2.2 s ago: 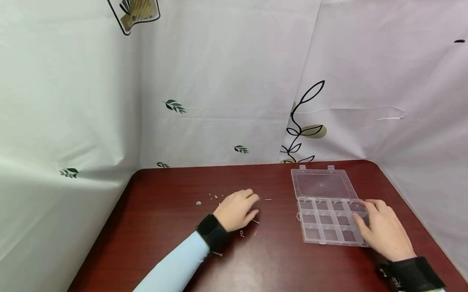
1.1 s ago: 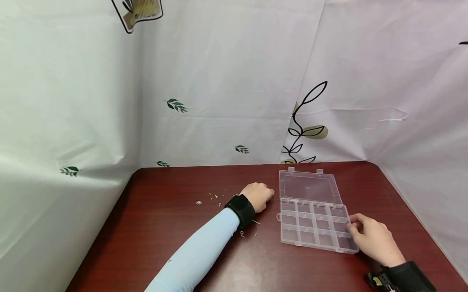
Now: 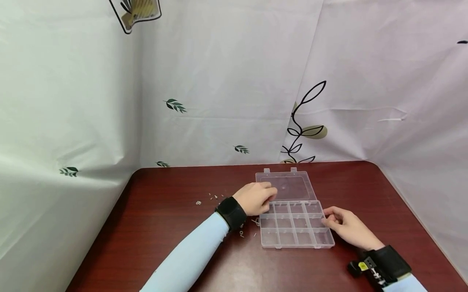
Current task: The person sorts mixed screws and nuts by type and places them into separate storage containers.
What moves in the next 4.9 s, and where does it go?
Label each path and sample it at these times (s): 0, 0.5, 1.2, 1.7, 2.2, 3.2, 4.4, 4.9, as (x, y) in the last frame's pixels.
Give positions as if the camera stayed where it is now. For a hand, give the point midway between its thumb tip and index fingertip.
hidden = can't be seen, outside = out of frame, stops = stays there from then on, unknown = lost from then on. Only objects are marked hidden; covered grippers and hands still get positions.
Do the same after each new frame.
left hand: (268, 202) (266, 195) (236, 207) (230, 215) (233, 202) (232, 197) (248, 210) (246, 231)

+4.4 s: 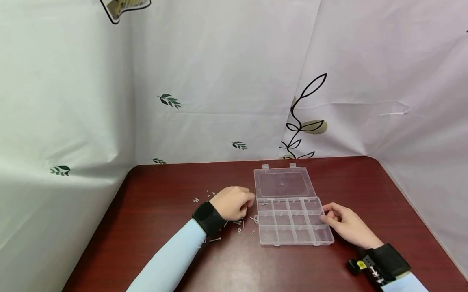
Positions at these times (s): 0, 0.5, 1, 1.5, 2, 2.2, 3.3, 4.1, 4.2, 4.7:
long silver bolt: (215, 239) hidden hidden hidden hidden hidden (217, 239) (222, 239) (223, 241) (227, 248)
left hand: (246, 209) (244, 229) (244, 224) (249, 215) (270, 201) (266, 201) (218, 242) (222, 240) (224, 238) (231, 237)

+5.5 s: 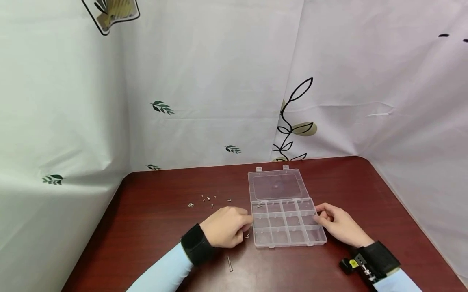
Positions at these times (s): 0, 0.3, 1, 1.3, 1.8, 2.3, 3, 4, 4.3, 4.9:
long silver bolt: (230, 264) (222, 262) (218, 266) (239, 249) (256, 228) (272, 208) stops
left hand: (240, 235) (227, 267) (219, 265) (237, 249) (269, 212) (275, 205) (236, 227) (230, 240) (239, 228) (272, 208)

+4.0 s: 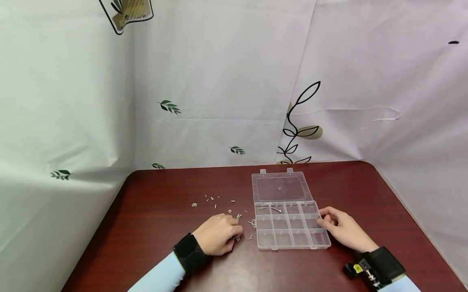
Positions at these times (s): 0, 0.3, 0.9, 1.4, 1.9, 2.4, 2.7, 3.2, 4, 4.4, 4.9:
left hand: (234, 241) (243, 229) (277, 210) (270, 201) (240, 211) (228, 219) (226, 220) (228, 216) (275, 208) (287, 206) (271, 205)

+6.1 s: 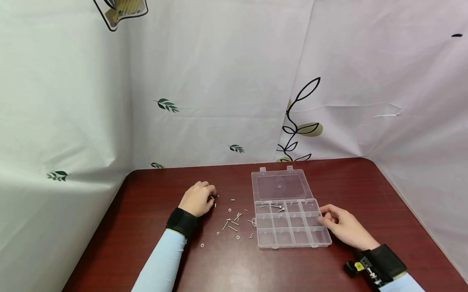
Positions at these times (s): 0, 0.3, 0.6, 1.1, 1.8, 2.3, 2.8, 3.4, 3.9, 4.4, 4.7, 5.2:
short silver screw: (212, 197) hidden hidden hidden (268, 226) hidden hidden hidden hidden hidden hidden hidden
short silver screw: (233, 199) (233, 199) (233, 199) (233, 199) (233, 199) (233, 199) (232, 200) hidden hidden hidden hidden (261, 219)
left hand: (214, 199) (212, 201) (218, 201) (250, 215) (257, 209) (235, 201) (230, 206) (229, 208) (246, 215) (261, 223) (267, 221) (238, 211)

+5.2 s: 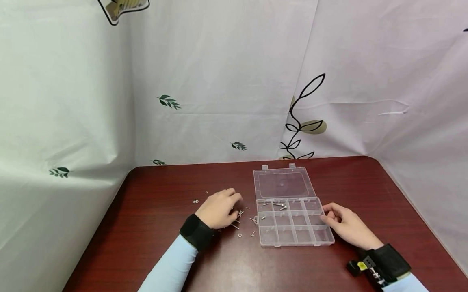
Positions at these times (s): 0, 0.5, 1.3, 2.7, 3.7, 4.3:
left hand: (240, 209) (222, 206) (220, 213) (259, 220) (241, 209) (232, 215)

